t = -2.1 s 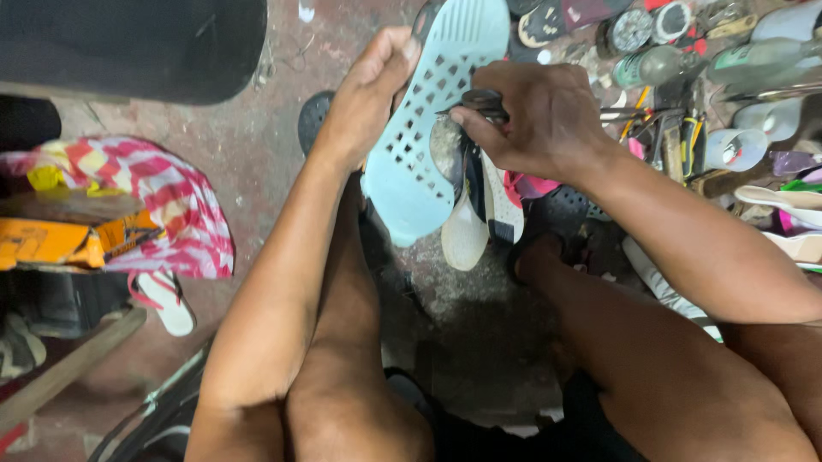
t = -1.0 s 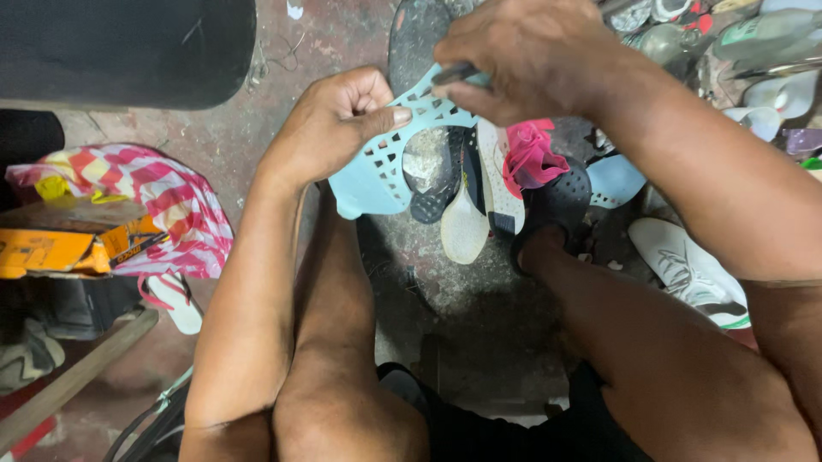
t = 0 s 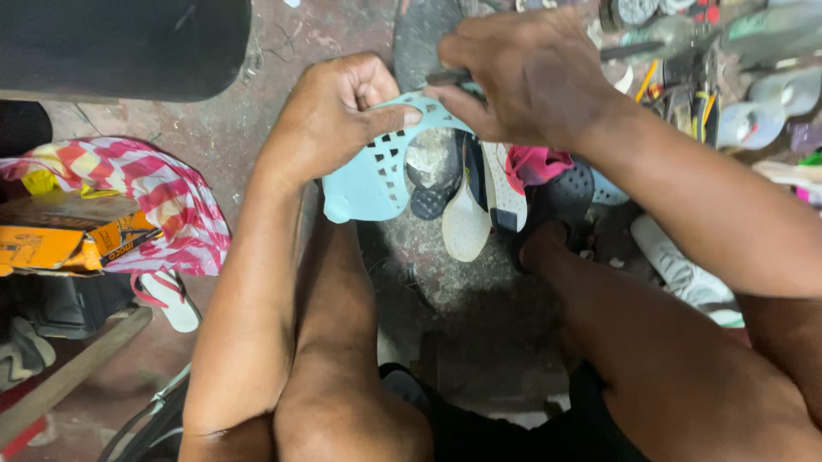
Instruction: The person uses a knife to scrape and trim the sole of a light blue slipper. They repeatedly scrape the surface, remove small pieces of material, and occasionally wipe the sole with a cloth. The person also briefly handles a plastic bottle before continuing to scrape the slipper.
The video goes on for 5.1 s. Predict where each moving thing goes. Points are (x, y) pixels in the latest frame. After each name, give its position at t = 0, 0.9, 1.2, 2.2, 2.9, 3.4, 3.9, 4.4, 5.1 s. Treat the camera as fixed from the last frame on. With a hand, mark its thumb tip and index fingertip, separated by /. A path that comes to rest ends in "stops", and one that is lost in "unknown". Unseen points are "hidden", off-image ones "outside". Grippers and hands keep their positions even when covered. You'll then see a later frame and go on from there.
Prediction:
light blue perforated slipper sole: (401, 128) (419, 110) (419, 108) (417, 118) (422, 118) (421, 123) (421, 122) (429, 119) (419, 124)
thin dark metal knife: (452, 77) (476, 65) (473, 92) (473, 88) (475, 98) (477, 116) (478, 115) (516, 93) (484, 121)
left hand: (419, 116)/(392, 113) (406, 91)/(376, 116) (406, 87)/(380, 110) (398, 57)/(384, 101) (434, 67)/(421, 79) (430, 72)/(427, 87) (432, 67)/(426, 83) (426, 73)/(417, 96) (415, 84)/(368, 113)
right hand: (444, 103)/(463, 78) (451, 85)/(488, 73) (447, 106)/(483, 95) (447, 104)/(487, 91) (460, 115)/(478, 95) (466, 114)/(487, 105) (468, 128)/(479, 106) (482, 104)/(506, 101) (461, 137)/(492, 120)

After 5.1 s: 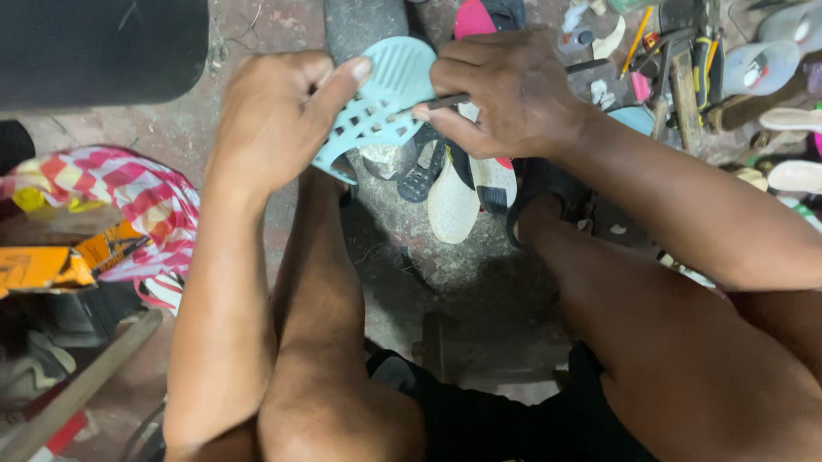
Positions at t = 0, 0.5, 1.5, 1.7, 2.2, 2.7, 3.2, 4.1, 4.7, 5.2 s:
light blue perforated slipper sole: (375, 112) (364, 106) (366, 104) (368, 106) (364, 108) (364, 104) (364, 107) (363, 104) (363, 110) (313, 139)
thin dark metal knife: (446, 101) (424, 112) (424, 93) (432, 76) (418, 103) (406, 86) (412, 101) (399, 87) (411, 104) (592, 130)
left hand: (363, 68)/(320, 104) (373, 64)/(317, 93) (372, 67)/(314, 91) (370, 71)/(315, 92) (375, 63)/(320, 96) (370, 63)/(322, 94) (367, 58)/(329, 96) (358, 40)/(333, 90) (360, 46)/(344, 78) (277, 70)/(265, 98)
right hand: (422, 121)/(454, 100) (412, 127)/(431, 99) (416, 125)/(423, 81) (415, 114)/(435, 77) (416, 129)/(425, 88) (394, 104)/(424, 64) (410, 118)/(422, 80) (391, 106)/(413, 69) (409, 118)/(417, 66) (562, 154)/(633, 149)

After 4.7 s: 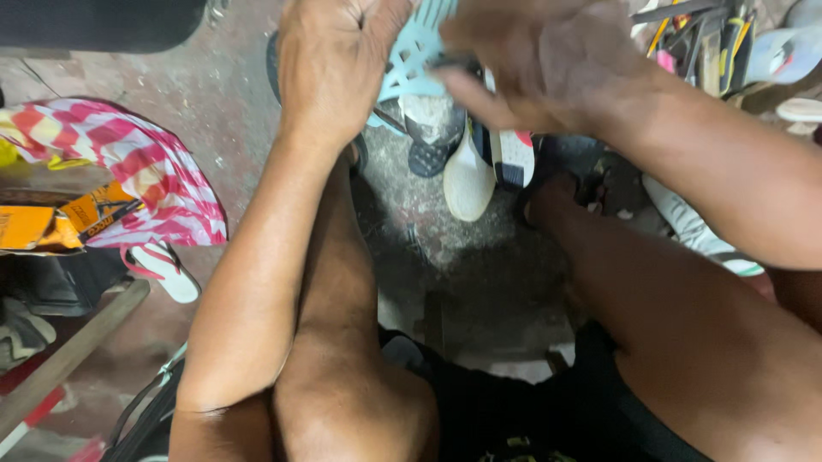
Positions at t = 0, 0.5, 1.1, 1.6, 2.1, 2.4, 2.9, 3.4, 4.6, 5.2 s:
light blue perforated slipper sole: (411, 62) (380, 88) (524, 375) (326, 202) (480, 225) (512, 78) (417, 46) stops
thin dark metal knife: (456, 62) (637, 104) (683, 248) hidden hidden hidden hidden hidden hidden hidden
small whitish cloth wad: hidden hidden hidden hidden hidden hidden hidden (607, 219) (689, 139) (665, 132)
left hand: outside/(385, 27) (332, 1)/(309, 37) (355, 246)/(337, 257) (215, 210)/(214, 197) (355, 166)/(361, 193) outside/(391, 30) outside outside (687, 130)/(690, 109) (646, 137)/(643, 104)
right hand: (453, 78)/(468, 18) (601, 129)/(677, 127) (655, 252)/(680, 246) (633, 269)/(646, 260) (629, 248)/(646, 233) (601, 238)/(611, 209) (594, 230)/(595, 222) (617, 215)/(622, 215) (694, 135)/(686, 129) (679, 106)/(663, 101)

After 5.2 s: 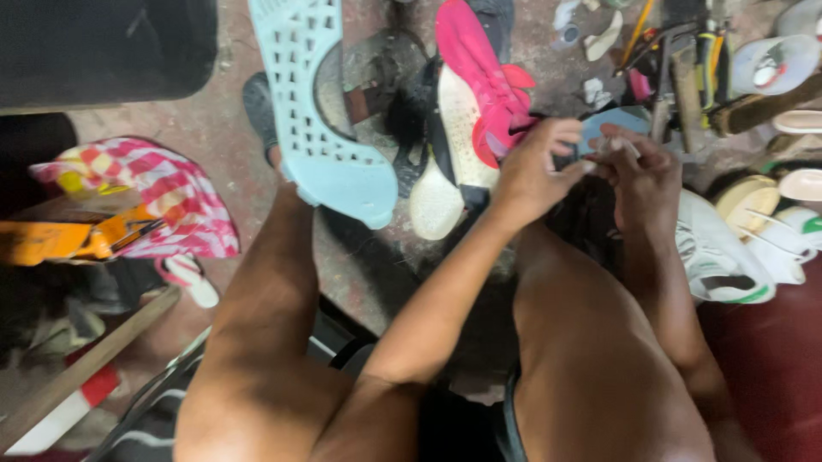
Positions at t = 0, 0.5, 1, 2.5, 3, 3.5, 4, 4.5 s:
small whitish cloth wad: (609, 151) hidden hidden (619, 123) (618, 108) (602, 100) (686, 80) (661, 138)
clear bottle with green label: hidden hidden (665, 12) (564, 147) (562, 151) (559, 146) (588, 102) (595, 80)
left hand: (589, 158)/(581, 126) (577, 144)/(571, 123) (583, 140)/(570, 98) (569, 180)/(553, 122) (567, 189)/(546, 136) (565, 185)/(537, 138) (588, 127)/(586, 66) (597, 95)/(602, 27)

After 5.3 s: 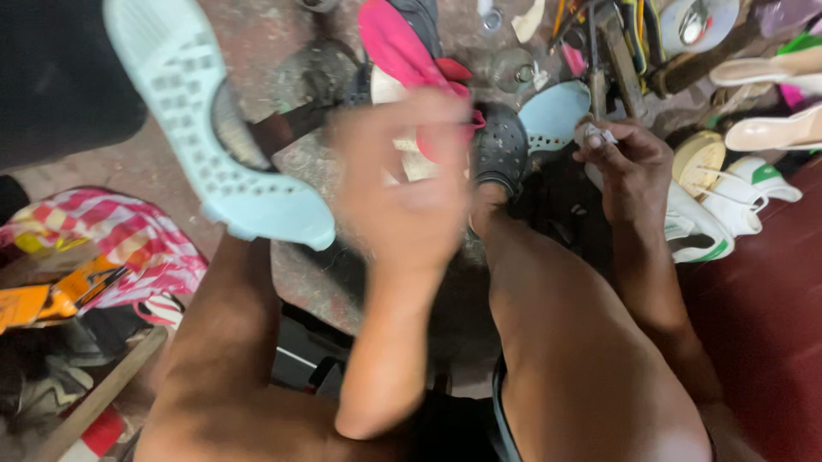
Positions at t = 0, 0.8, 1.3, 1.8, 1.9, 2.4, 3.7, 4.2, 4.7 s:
light blue perforated slipper sole: (195, 131) outside outside outside outside outside outside outside (303, 349)
small whitish cloth wad: (596, 135) outside outside outside outside outside outside outside (668, 249)
left hand: (429, 123)/(407, 109) outside/(99, 424) outside outside outside outside outside outside/(266, 460) (256, 312)/(265, 277)
right hand: (593, 136)/(595, 131) outside outside outside outside outside outside outside (662, 240)/(668, 235)

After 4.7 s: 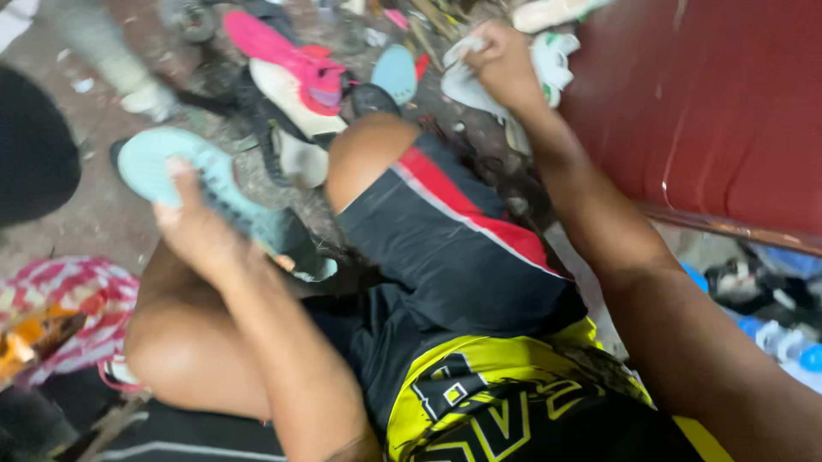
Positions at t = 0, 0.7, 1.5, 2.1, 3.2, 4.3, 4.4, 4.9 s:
light blue perforated slipper sole: (225, 199) (237, 166) (205, 157) (144, 104) (123, 82) stops
thin dark metal knife: hidden hidden hidden (395, 19) (138, 48) (130, 53) (123, 37) (142, 30)
small whitish cloth wad: (462, 51) (464, 119) hidden hidden hidden hidden hidden hidden
left hand: (173, 165)/(178, 151) (192, 149)/(173, 140) (155, 126)/(166, 125) (109, 63)/(106, 67) (89, 43)/(75, 37) (86, 39)/(75, 38) (82, 38)/(74, 36) (87, 42)/(77, 39)
right hand: (453, 45)/(457, 42) (454, 127)/(456, 115) (482, 152)/(493, 152) (387, 20)/(402, 33) (148, 56)/(140, 37) (144, 61)/(126, 38) (135, 58)/(126, 37) (153, 46)/(147, 26)

